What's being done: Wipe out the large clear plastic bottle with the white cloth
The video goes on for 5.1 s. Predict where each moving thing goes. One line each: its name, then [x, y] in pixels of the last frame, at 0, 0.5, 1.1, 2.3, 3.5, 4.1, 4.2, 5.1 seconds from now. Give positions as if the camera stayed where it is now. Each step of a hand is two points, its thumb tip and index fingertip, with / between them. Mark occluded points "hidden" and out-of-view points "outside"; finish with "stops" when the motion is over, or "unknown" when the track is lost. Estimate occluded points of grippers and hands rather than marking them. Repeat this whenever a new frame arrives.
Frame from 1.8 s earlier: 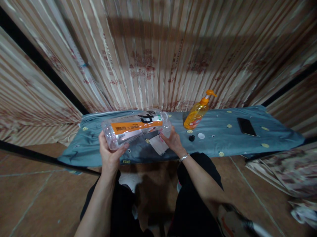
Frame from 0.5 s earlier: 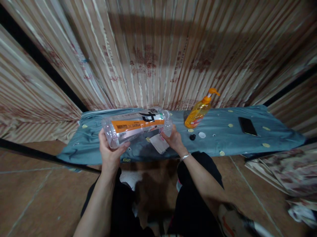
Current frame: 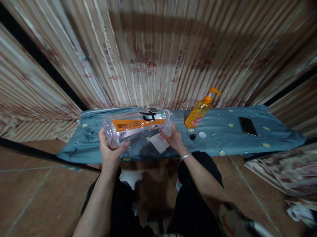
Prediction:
left hand: [130, 141]/[112, 125] [131, 141]/[112, 126] [130, 141]/[112, 126] [131, 140]/[113, 125] [132, 142]/[116, 126] [132, 142]/[116, 127] [132, 142]/[117, 126] [138, 140]/[127, 131]

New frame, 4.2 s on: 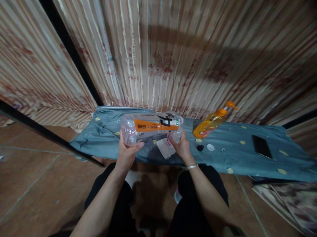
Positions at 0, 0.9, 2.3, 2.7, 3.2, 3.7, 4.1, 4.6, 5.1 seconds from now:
left hand: [144, 142]/[131, 125] [151, 141]/[141, 131] [150, 138]/[139, 129] stops

